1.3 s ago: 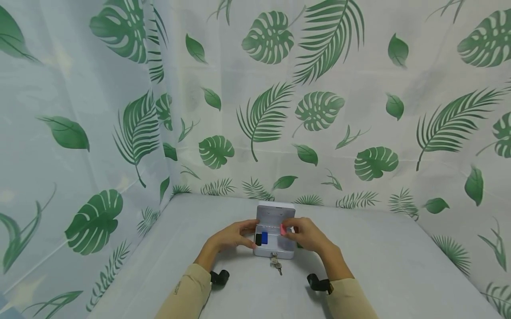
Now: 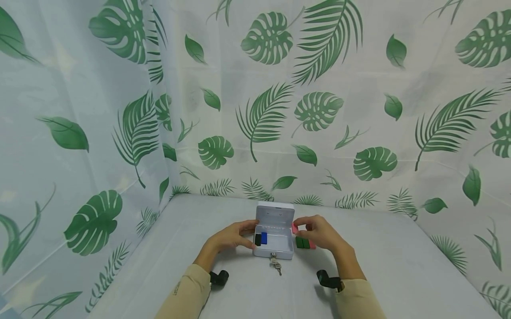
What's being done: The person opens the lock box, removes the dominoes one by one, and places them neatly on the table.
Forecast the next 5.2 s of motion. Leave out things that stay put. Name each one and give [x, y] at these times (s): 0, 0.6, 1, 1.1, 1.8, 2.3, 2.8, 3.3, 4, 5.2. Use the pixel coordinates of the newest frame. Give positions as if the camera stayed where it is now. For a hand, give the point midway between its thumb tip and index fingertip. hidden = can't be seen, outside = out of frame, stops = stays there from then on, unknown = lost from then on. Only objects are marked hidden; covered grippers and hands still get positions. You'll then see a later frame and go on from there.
pink domino: [295, 229] [299, 228] [300, 228] [301, 228] [306, 229] [310, 231] [313, 234] [316, 237] [318, 239] [318, 242]
right hand: [302, 229] [306, 228] [307, 228] [308, 228] [314, 230] [318, 232] [321, 235] [324, 237] [326, 239] [325, 243]

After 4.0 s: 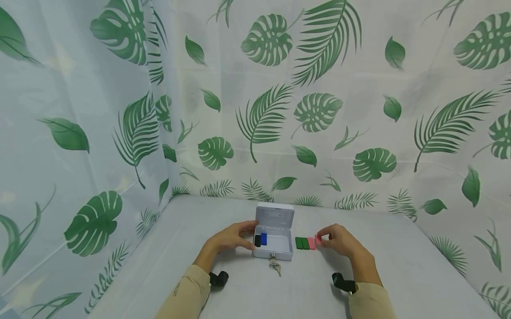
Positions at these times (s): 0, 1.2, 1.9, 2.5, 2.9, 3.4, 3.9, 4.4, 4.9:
right hand: [326, 240] [325, 244] [325, 243] [319, 234] [315, 230] [309, 226] [301, 224] [295, 224] [290, 225]

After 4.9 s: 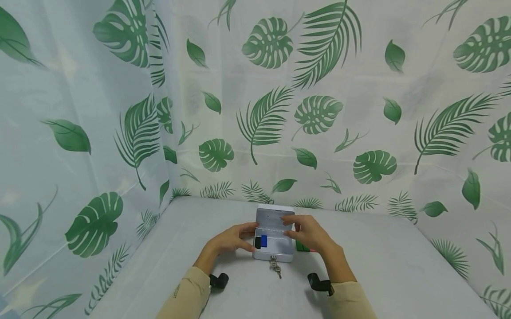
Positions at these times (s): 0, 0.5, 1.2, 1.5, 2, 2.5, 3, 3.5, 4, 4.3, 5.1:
right hand: [291, 227] [286, 228] [279, 231] [278, 232] [277, 234] [275, 234] [273, 235] [271, 236] stops

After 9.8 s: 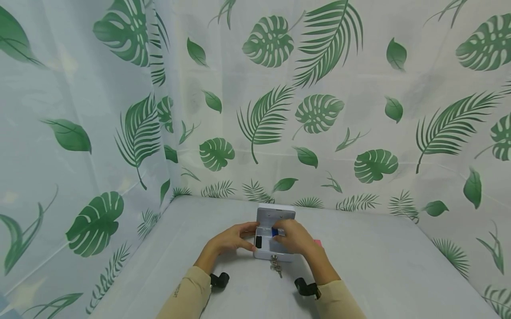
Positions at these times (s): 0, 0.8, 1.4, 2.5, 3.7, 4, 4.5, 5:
blue domino: [275, 232] [279, 230] [283, 230] [288, 230] [302, 230] [305, 230] [308, 229] [311, 230]
right hand: [282, 234] [286, 233] [290, 231] [295, 231] [309, 231] [311, 231] [315, 231] [318, 232]

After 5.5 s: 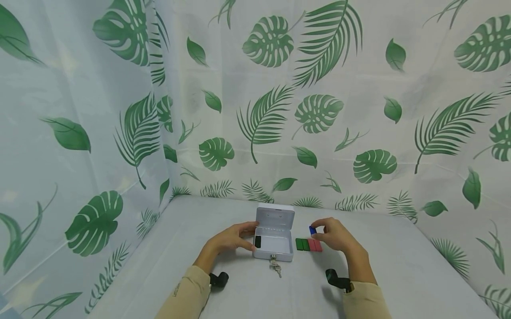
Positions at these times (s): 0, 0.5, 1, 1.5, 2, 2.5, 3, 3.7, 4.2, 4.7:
blue domino: [312, 230] [316, 232] [318, 233] [321, 233] [323, 234] [325, 235] [326, 237] [325, 241] stops
right hand: [319, 232] [322, 234] [325, 234] [328, 235] [330, 236] [332, 236] [333, 238] [332, 242] stops

